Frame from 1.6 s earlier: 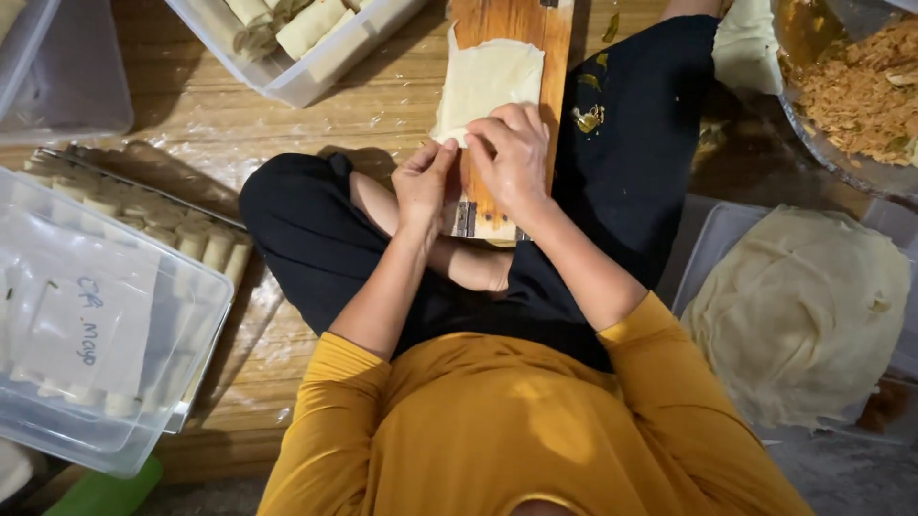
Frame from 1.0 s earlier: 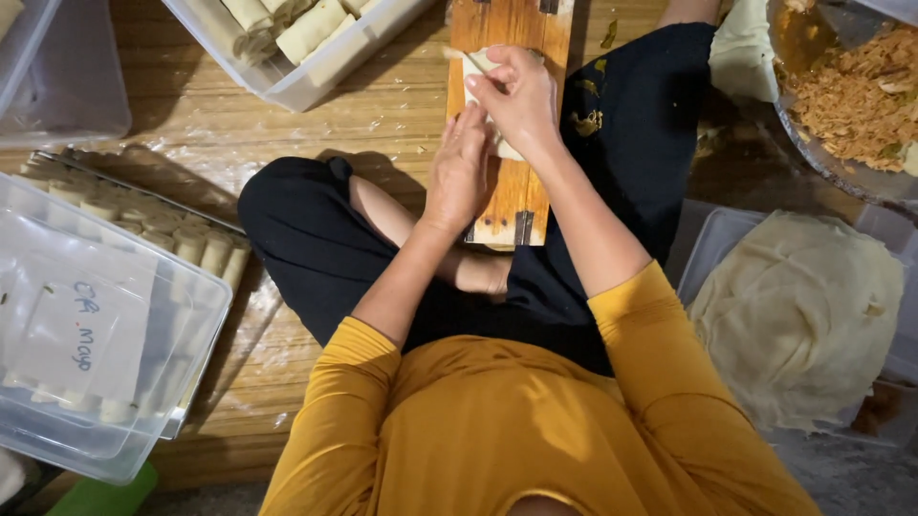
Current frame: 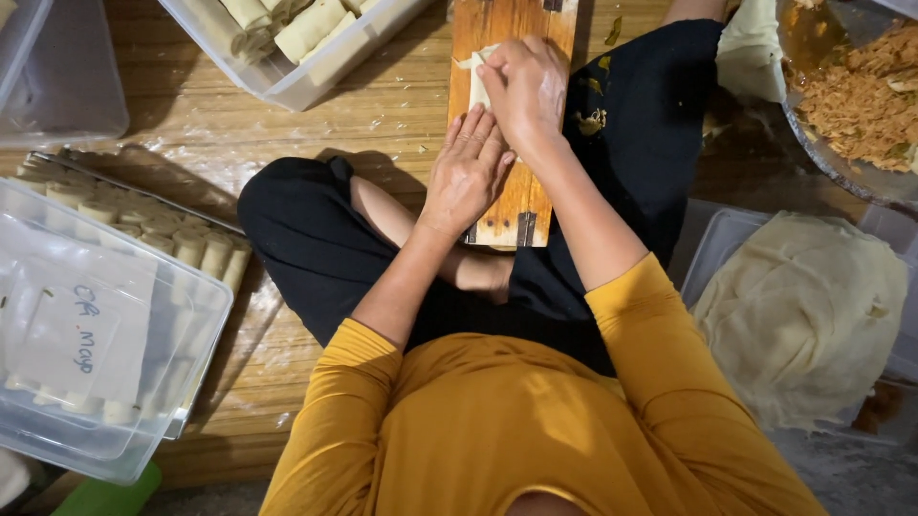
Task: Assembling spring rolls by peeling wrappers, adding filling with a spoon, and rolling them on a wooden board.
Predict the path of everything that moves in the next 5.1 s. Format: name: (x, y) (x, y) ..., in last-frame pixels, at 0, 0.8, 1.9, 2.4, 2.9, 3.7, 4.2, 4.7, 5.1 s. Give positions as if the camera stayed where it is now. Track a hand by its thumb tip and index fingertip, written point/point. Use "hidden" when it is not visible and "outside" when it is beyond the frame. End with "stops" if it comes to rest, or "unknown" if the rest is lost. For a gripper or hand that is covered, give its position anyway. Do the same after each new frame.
pale wrapper rolled into a spring roll: (480, 83) (512, 97) (525, 88) (526, 86) (535, 70) (537, 34) (514, 105) (510, 102) (515, 91)
left hand: (511, 151)/(499, 116) (514, 153)/(501, 129) (508, 113)/(502, 111) (501, 126)/(508, 88) (509, 76)/(523, 46) (519, 75)/(530, 10) (501, 91)/(489, 82) (500, 131)/(480, 31) (502, 74)/(491, 6)
right hand: (487, 66)/(498, 74) (556, 82)/(561, 80) (555, 123)/(544, 111) (542, 134)/(548, 98) (559, 61)/(561, 62) (540, 82)/(550, 15) (533, 104)/(544, 96) (503, 138)/(533, 66) (521, 109)/(517, 79)

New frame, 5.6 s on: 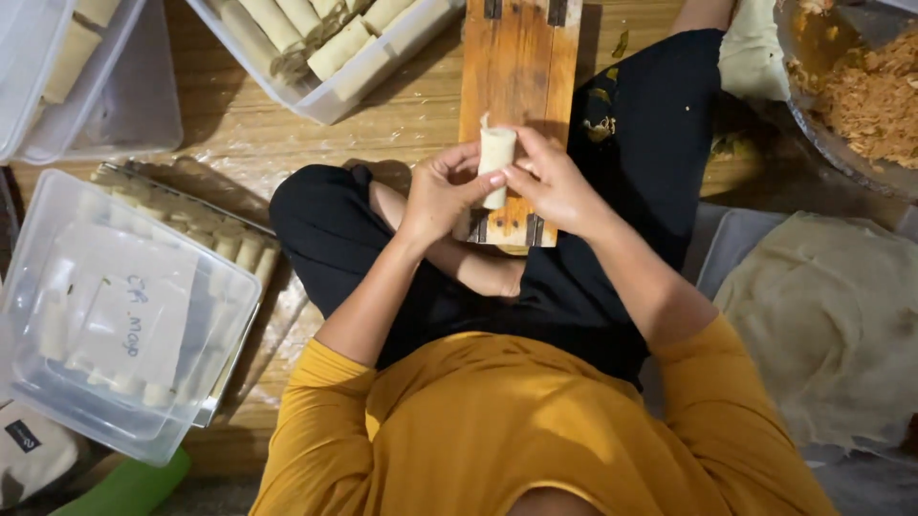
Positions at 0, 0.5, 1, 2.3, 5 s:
pale wrapper rolled into a spring roll: (495, 162) (506, 216) (389, 26) hidden hidden
left hand: (506, 181)/(492, 146) (506, 232)/(503, 194) (386, 25)/(382, 14) outside (656, 228)/(673, 210)
right hand: (508, 172)/(501, 129) (499, 176)/(503, 178) (522, 124)/(523, 128) (597, 122)/(599, 125) unknown

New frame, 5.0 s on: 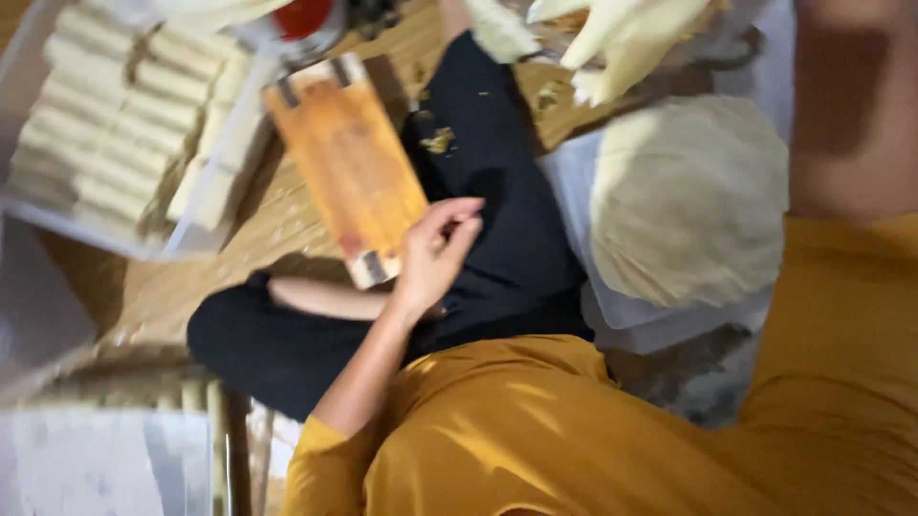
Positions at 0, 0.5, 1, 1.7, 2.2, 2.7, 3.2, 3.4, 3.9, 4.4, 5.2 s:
thin torn spring roll wrapper: hidden (359, 215) (356, 255) (372, 276) (397, 282) (404, 280) (406, 279) (404, 278) stops
left hand: (473, 222)/(476, 202) (341, 212)/(390, 202) (299, 239)/(344, 240) (306, 251)/(372, 269) (334, 259)/(388, 273) (348, 261)/(401, 273) (348, 262)/(399, 272) (345, 260)/(402, 269) (338, 260)/(393, 256) (336, 258)/(388, 242) (347, 257)/(398, 245)

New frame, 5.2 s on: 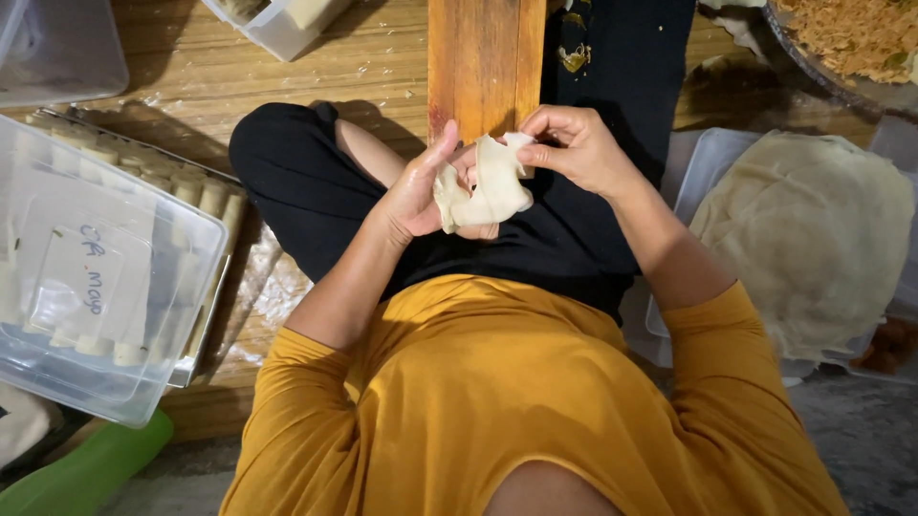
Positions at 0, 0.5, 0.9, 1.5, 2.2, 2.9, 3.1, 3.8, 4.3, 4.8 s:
thin torn spring roll wrapper: (488, 183) (494, 188) (492, 180) (483, 136) (500, 69) outside (483, 9) (480, 32) (490, 19) (481, 47)
left hand: (447, 126)/(503, 142) (464, 134)/(503, 146) (450, 103)/(491, 113) (462, 12)/(467, 77) outside (462, 80)/(474, 63) (463, 99)/(478, 80) (495, 141)/(483, 125) (502, 131)/(493, 118) (423, 32)/(416, 45)
right hand: (515, 161)/(521, 148) (508, 171)/(513, 152) (507, 156)/(511, 138) (530, 89)/(515, 73) (560, 14)/(546, 8) (518, 77)/(504, 66) (512, 92)/(502, 81) (509, 123)/(505, 111) (527, 124)/(516, 116) (544, 52)/(546, 59)

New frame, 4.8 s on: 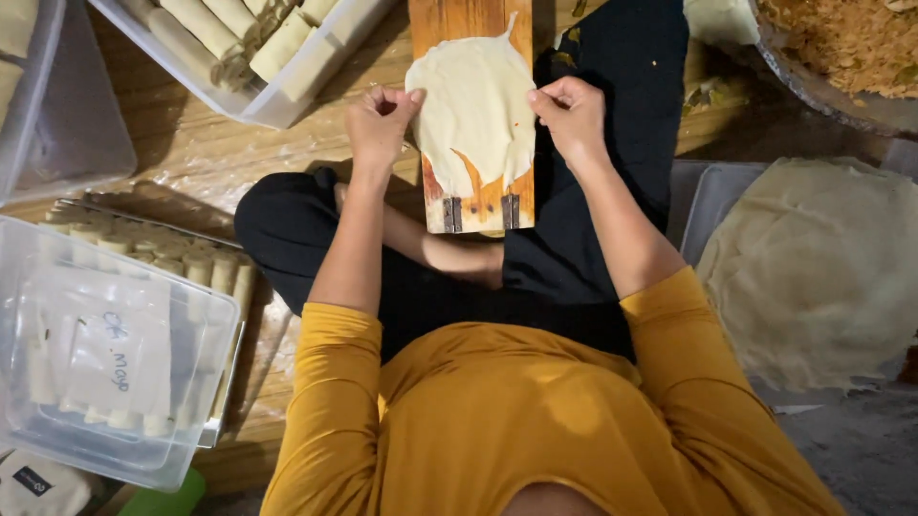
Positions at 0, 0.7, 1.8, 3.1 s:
thin torn spring roll wrapper: (472, 110) (475, 84) (515, 71) (515, 71)
folded wrapper scrap: (720, 19) (720, 19) outside outside
left hand: (417, 95)/(411, 107) (428, 28)/(412, 6) (526, 183)/(535, 162) outside
right hand: (534, 98)/(537, 104) (534, 35)/(532, 29) (722, 35)/(723, 29) outside

